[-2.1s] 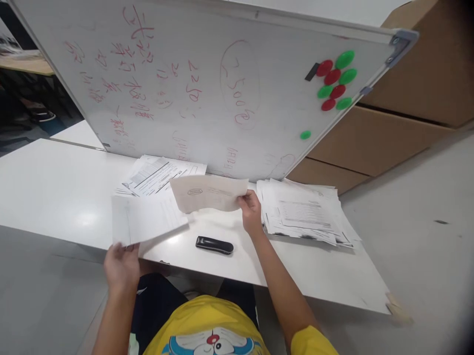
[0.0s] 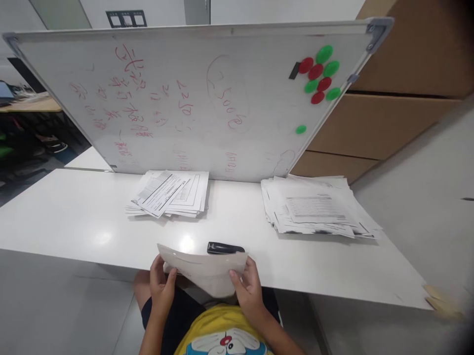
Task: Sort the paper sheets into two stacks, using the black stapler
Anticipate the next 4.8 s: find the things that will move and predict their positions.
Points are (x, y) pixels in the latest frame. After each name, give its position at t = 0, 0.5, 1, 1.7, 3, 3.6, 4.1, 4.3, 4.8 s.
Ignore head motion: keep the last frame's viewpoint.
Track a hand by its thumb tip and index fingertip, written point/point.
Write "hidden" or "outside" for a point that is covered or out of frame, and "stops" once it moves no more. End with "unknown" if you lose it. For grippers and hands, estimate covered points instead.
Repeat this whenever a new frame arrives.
black stapler: (225, 248) (225, 248) (239, 246) (241, 247) (231, 251) stops
sheet with oval stamp: (203, 269) (232, 277) (274, 276) (282, 283) (312, 203) (317, 200) stops
form sheet with dark lines: (159, 193) (159, 193) (159, 193) (159, 193) hidden (239, 235) (251, 230) (254, 231) (225, 235)
sheet with QR code: hidden hidden hidden hidden hidden (161, 194) (161, 194) (158, 194) (277, 254)
left hand: (172, 266)/(159, 255) (184, 270)/(182, 246) (235, 250)/(238, 239) (235, 250)/(235, 240) unknown
right hand: (234, 271)/(235, 255) (276, 273)/(269, 268) (301, 268)/(294, 260) (310, 272)/(300, 266) (327, 186)/(348, 167) (266, 218)/(254, 214) (275, 242)/(273, 234) (278, 244)/(274, 238) (285, 254)/(278, 247)

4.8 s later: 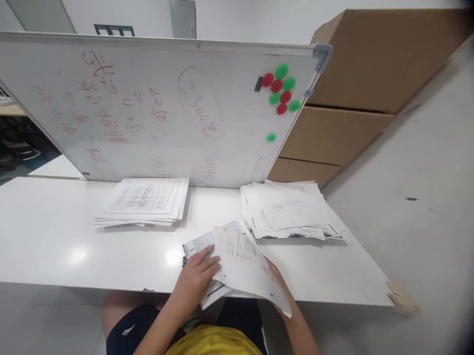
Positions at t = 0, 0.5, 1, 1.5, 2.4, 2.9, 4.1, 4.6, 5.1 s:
black stapler: (184, 261) (184, 261) (184, 261) (184, 261) (209, 258) (199, 262) stops
sheet with QR code: (246, 264) (238, 260) (233, 267) (232, 264) (253, 285) (247, 277) (291, 206) stops
sheet with full-page grid: (142, 197) (142, 197) (142, 197) (142, 197) (142, 197) (142, 197) (143, 215) (207, 256) (243, 262)
text sheet with bold heading: hidden hidden hidden hidden hidden hidden hidden (135, 207) (146, 209)
left hand: (209, 271)/(222, 269) (198, 282)/(215, 272) (194, 277)/(172, 256) (202, 278)/(206, 267) (207, 265)/(205, 250) (232, 238)/(232, 227) (152, 227)/(162, 219) (208, 259)/(221, 249) (164, 231)/(171, 221)
right hand: (259, 264)/(254, 257) (273, 253)/(257, 250) (264, 262)/(264, 256) (263, 269)/(259, 262) (280, 283)/(275, 275) (277, 273)/(268, 264) (272, 242)/(284, 227) (233, 244)/(233, 230) (262, 260)/(265, 247)

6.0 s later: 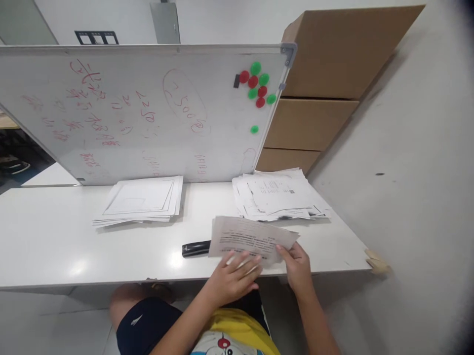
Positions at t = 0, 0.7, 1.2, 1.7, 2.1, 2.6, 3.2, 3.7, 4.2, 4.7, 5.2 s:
black stapler: (197, 248) (197, 248) (210, 243) (209, 241) (209, 241) (211, 242) (212, 239) (217, 237) (193, 243) stops
text sheet with bold heading: (250, 242) (267, 250) (252, 250) (248, 252) (248, 257) (247, 258) (250, 258) (241, 255) (236, 251) (234, 253) (250, 255)
left hand: (253, 280)/(259, 266) (236, 265)/(239, 262) (208, 246)/(208, 242) (212, 244)/(208, 238) (212, 244)/(208, 240) (213, 245)/(211, 235) (212, 244)/(211, 236) (218, 232)/(217, 220) (222, 226)/(223, 223) (222, 224)/(222, 227) (174, 208)/(169, 199)
right hand: (276, 245)/(274, 238) (291, 257)/(292, 254) (277, 250)/(276, 238) (272, 251)/(272, 238) (273, 257)/(274, 243) (274, 260)/(275, 245) (277, 262)/(277, 247) (268, 257)/(267, 244) (261, 249)/(259, 241) (260, 248)/(256, 242) (277, 252)/(270, 252)

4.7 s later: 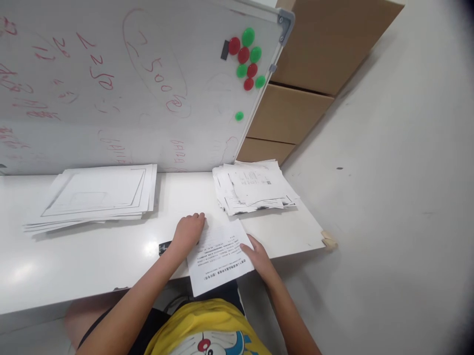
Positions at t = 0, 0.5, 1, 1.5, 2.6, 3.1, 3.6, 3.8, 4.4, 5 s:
text sheet with bold heading: (218, 256) (233, 258) (254, 187) stops
sheet with rectangle outline: (95, 193) (95, 193) (95, 193) (92, 202) (204, 233) (215, 229) (215, 256) (216, 271) (159, 245) (230, 240)
sheet with printed table: hidden hidden hidden hidden (96, 197) (112, 185) (235, 262) (196, 235) (208, 252) (209, 256)
left hand: (202, 220)/(201, 223) (144, 206)/(137, 195) (131, 240)/(127, 221) (128, 223)/(139, 216) (125, 210)/(119, 200) (115, 210)/(122, 209) (176, 265)/(180, 265) (159, 279)/(164, 277) (161, 286)/(159, 281) (172, 279)/(163, 265)
right hand: (240, 243)/(236, 236) (256, 246)/(249, 246) (269, 185)/(274, 175) (212, 228)/(206, 224) (226, 235)/(222, 226) (235, 239)/(232, 230) unknown

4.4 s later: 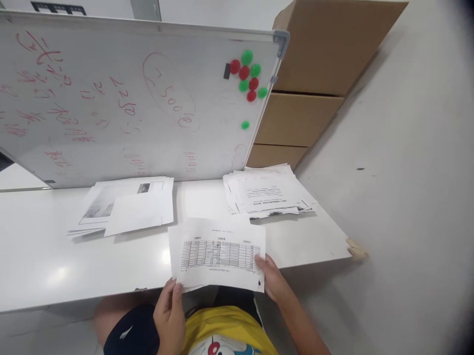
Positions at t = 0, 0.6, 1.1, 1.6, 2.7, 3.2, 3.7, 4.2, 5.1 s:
black stapler: (189, 252) (189, 252) (189, 252) (189, 252) (201, 245) (201, 247) (195, 251) stops
sheet with rectangle outline: (175, 247) (242, 244) (235, 241) hidden hidden hidden hidden hidden hidden
sheet with printed table: (221, 255) (221, 259) (219, 262) (229, 264) (244, 254) (241, 265) (240, 263) (266, 233) (258, 193)
blank white sheet: (137, 213) (137, 213) (137, 213) (137, 213) (137, 213) (137, 213) hidden hidden (208, 252)
left hand: (177, 287)/(176, 282) (187, 280)/(179, 267) (185, 281)/(181, 271) (200, 276)/(195, 267) (200, 249)/(198, 242) (200, 251)/(200, 244) (217, 246)/(220, 231) (198, 237)/(194, 218) (188, 257)/(204, 241)
right hand: (258, 254)/(241, 251) (246, 256)/(241, 252) (245, 260)/(240, 256) (251, 259)/(248, 254) (263, 247)/(261, 244) (263, 254)/(260, 250) (260, 252)/(256, 248) (288, 225)/(282, 220) (261, 273)/(251, 259)

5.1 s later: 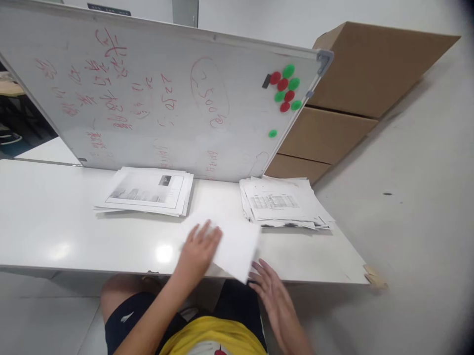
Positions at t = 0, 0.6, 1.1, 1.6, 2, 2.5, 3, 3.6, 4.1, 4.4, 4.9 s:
blank white sheet: (226, 243) (271, 264) (291, 280) (246, 267) (305, 263) (313, 271) hidden hidden hidden hidden hidden
sheet with gray photo and dark logo: (142, 189) (145, 186) (276, 243) (279, 248) (291, 239) (298, 246) (310, 276) (303, 253) (294, 261) (280, 255) (283, 251)
left hand: (204, 245)/(221, 233) (164, 194)/(163, 190) (281, 273)/(288, 267) (282, 272)/(295, 266) (256, 247)/(256, 229) (262, 245)/(252, 221) (265, 253)/(256, 222) (261, 253)/(265, 243) (265, 263)/(264, 256) (254, 249)/(256, 249) (245, 249)/(248, 248)
right hand: (276, 272)/(264, 259) (289, 257)/(297, 249) (296, 259)/(292, 250) (298, 262)/(295, 260) (314, 253)/(316, 251) (319, 264)/(318, 263) (337, 284)/(324, 281) (315, 264)/(323, 263) (318, 264)/(322, 257) (318, 259)/(334, 253) (305, 258)/(304, 260)

